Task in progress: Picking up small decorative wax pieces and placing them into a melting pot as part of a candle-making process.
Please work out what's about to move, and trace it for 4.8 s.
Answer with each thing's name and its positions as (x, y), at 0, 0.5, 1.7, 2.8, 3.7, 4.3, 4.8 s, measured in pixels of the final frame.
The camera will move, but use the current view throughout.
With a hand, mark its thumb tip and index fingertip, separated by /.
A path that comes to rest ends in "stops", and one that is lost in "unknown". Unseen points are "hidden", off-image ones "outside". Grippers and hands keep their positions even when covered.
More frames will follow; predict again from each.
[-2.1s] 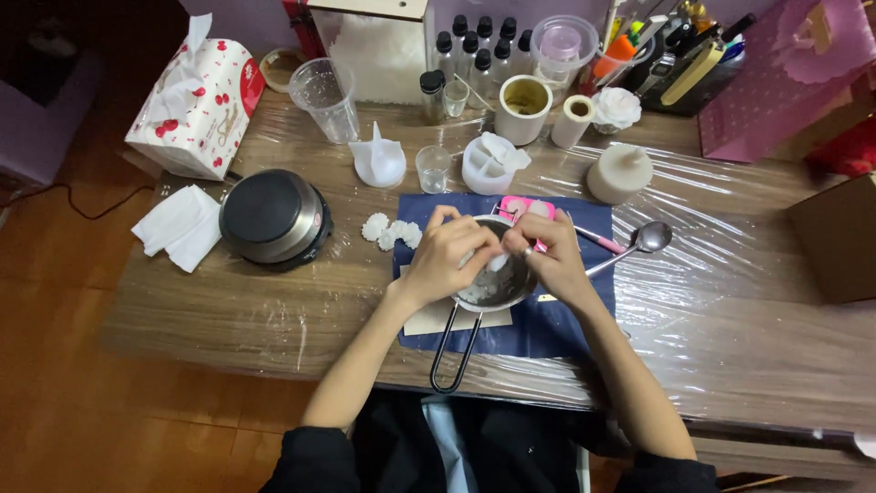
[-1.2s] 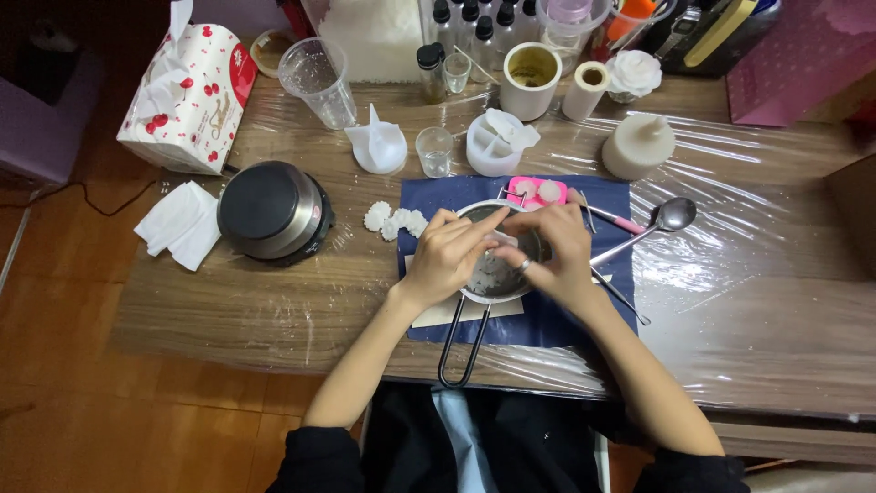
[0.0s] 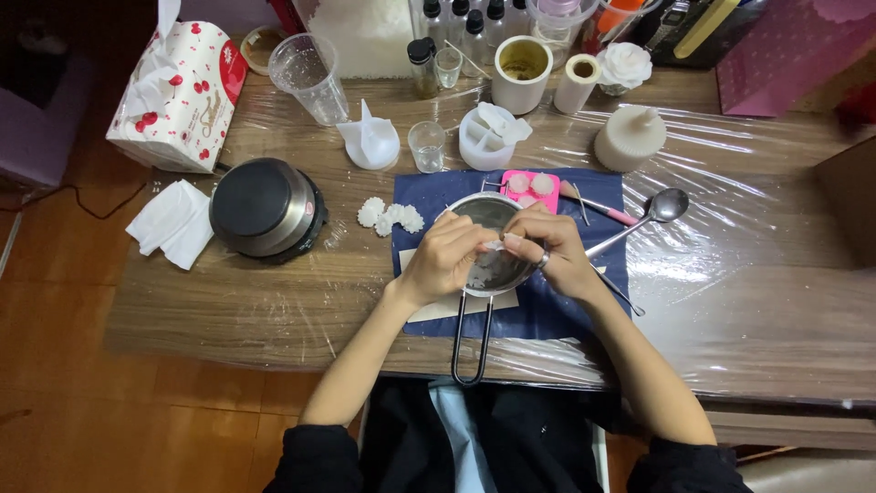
white wax piece: (495, 245) (490, 236) (496, 248) (493, 235) (489, 238) (490, 234) (488, 222)
left hand: (489, 241)/(498, 243) (488, 231)/(500, 226) (494, 237)/(475, 273) (502, 240)/(484, 240) (488, 229)/(473, 259) (483, 227)/(483, 241) (486, 219)/(490, 218)
right hand: (503, 240)/(511, 259) (506, 241)/(510, 252) (514, 254)/(507, 252) (495, 234)/(509, 240) (494, 241)/(500, 253) (498, 237)/(502, 247) (506, 234)/(497, 227)

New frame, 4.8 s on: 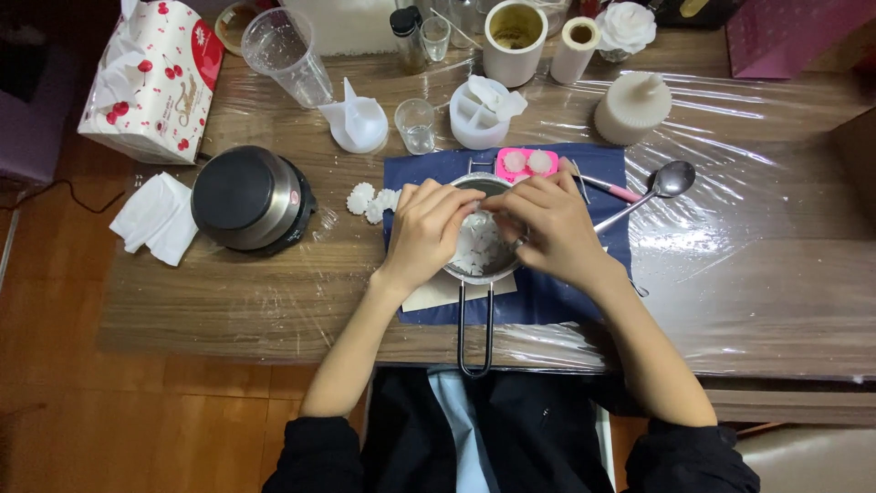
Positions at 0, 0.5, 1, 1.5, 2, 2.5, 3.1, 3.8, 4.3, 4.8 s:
white wax piece: (478, 205) (465, 212) (480, 224) (475, 216) (484, 206) (480, 215) (477, 221) (474, 207) (476, 212) (476, 216)
left hand: (475, 203)/(479, 201) (460, 206)/(460, 207) (488, 241)/(487, 200) (480, 223)/(484, 202) (474, 212)/(474, 212) (478, 216)/(472, 233) (480, 223)/(492, 228) (483, 215)/(483, 190) (471, 209)/(475, 213) (462, 212)/(471, 219)
right hand: (497, 217)/(487, 210) (480, 252)/(479, 236) (491, 217)/(494, 207) (479, 226)/(481, 200) (487, 219)/(488, 206) (489, 217)/(489, 217) (517, 205)/(490, 217) (486, 213)/(484, 190) (486, 216)/(486, 211) (482, 219)/(483, 215)

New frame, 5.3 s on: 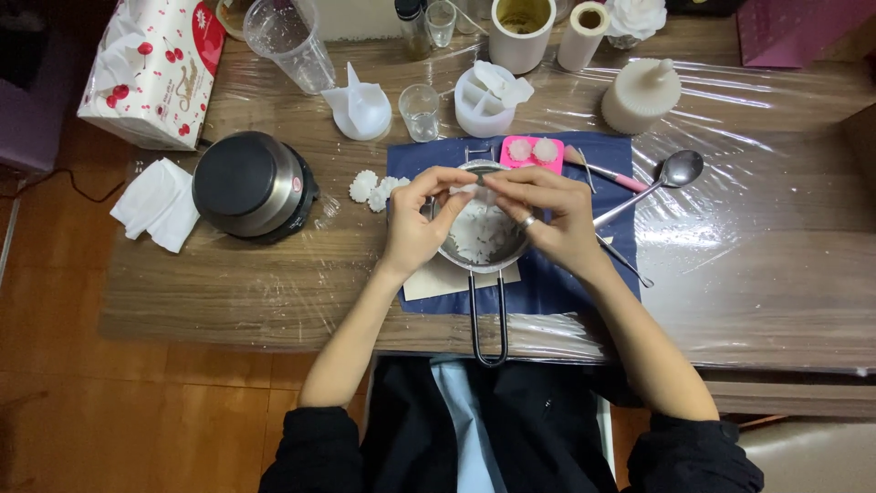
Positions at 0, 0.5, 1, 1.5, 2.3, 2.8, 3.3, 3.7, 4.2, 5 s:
white wax piece: (472, 190) (478, 202) (486, 209) (487, 201) (482, 204) (461, 192) (470, 202) (478, 205) (499, 216) (492, 206)
left hand: (474, 191)/(480, 179) (479, 201)/(486, 195) (480, 210)/(481, 209) (480, 198)/(493, 192) (471, 210)/(492, 201) (456, 184)/(472, 192) (462, 190)/(469, 208) (472, 193)/(477, 201) (488, 204)/(490, 214) (459, 203)/(479, 160)
right hand: (491, 200)/(484, 181) (489, 203)/(492, 196) (508, 208)/(497, 214) (499, 198)/(494, 191) (500, 214)/(484, 204) (480, 223)/(474, 204) (474, 249)/(477, 230) (481, 216)/(489, 211) (488, 215)/(497, 203) (475, 209)/(463, 199)

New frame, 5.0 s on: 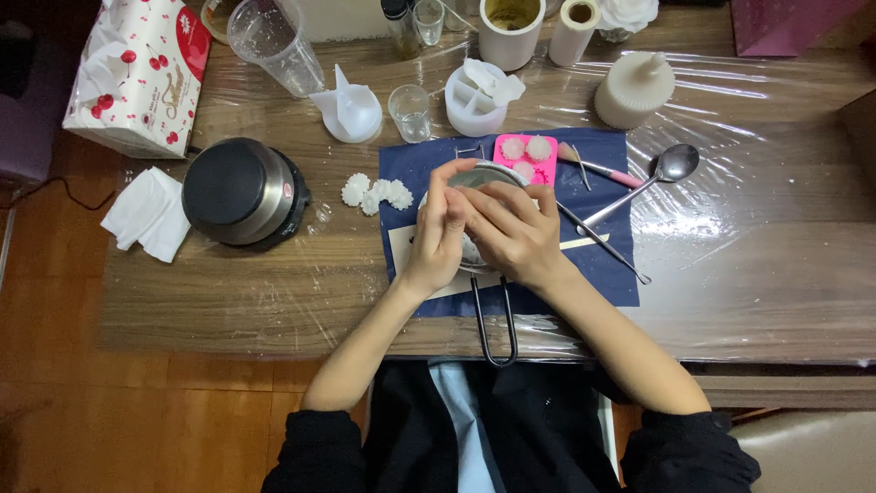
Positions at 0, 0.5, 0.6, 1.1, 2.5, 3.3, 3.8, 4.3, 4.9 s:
white wax piece: (484, 206) (478, 200) (479, 200) (491, 208) (474, 204) (467, 234) (476, 206) (478, 199) (486, 203)
left hand: (449, 206)/(469, 160) (486, 213)/(492, 172) (491, 210)/(492, 187) (490, 210)/(495, 186) (479, 207)/(460, 220) (474, 211)/(442, 252) (461, 180)/(453, 220) (474, 200)/(461, 217) (482, 211)/(485, 218)
right hand: (466, 211)/(454, 201) (489, 194)/(484, 192) (493, 185)/(491, 195) (487, 201)/(501, 219) (478, 208)/(486, 208) (490, 234)/(481, 237) (484, 215)/(497, 217) (475, 207)/(477, 183) (490, 204)/(497, 213)

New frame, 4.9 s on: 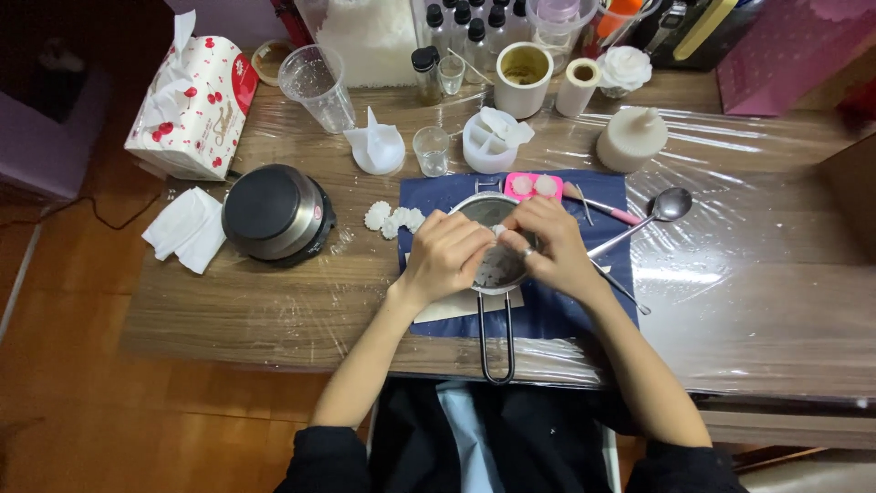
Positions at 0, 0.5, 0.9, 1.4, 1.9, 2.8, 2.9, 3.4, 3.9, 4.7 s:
white wax piece: (497, 231) (499, 250) (500, 247) (487, 231) (478, 232) (482, 223) (482, 220) (487, 222) (491, 229) (492, 230)
left hand: (493, 237)/(496, 244) (485, 249)/(497, 247) (485, 244)/(502, 241) (483, 228)/(486, 224) (473, 222)/(475, 223) (483, 231)/(493, 209) (483, 228)/(492, 200) (475, 229)/(494, 208) (491, 233)/(491, 229) (491, 231)/(490, 212)
right hand: (500, 232)/(506, 241) (499, 238)/(505, 260) (501, 235)/(505, 257) (488, 245)/(499, 240) (487, 250)/(492, 236) (497, 227)/(496, 218) (493, 226)/(497, 213) (491, 231)/(488, 211) (496, 233)/(497, 226) (496, 227)/(489, 222)

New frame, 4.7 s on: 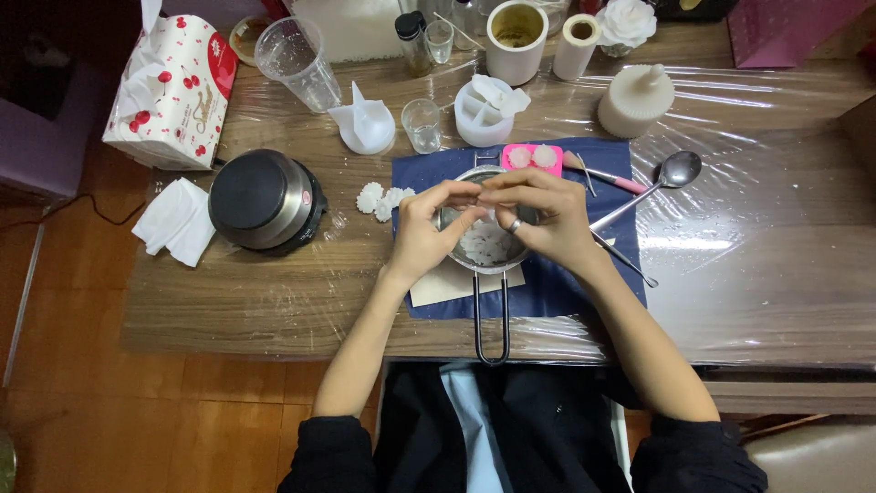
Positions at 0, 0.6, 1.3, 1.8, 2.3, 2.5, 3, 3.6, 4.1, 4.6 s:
white wax piece: (487, 208) (484, 197) (465, 188) (468, 188) (474, 190) (481, 191) (481, 204) (482, 211) (469, 215) (483, 205)
left hand: (486, 209)/(484, 189) (482, 202)/(487, 189) (459, 190)/(465, 194) (466, 191)/(466, 193) (470, 195)/(471, 199) (477, 200)/(478, 194) (479, 201)/(474, 213) (478, 210)/(467, 232) (466, 202)/(464, 236) (496, 216)/(484, 212)
right hand: (491, 204)/(483, 200) (485, 204)/(489, 176) (486, 205)/(488, 171) (493, 209)/(493, 186) (497, 207)/(496, 187) (494, 206)/(485, 183) (481, 209)/(481, 186) (488, 215)/(508, 229) (509, 210)/(493, 212) (492, 210)/(515, 221)

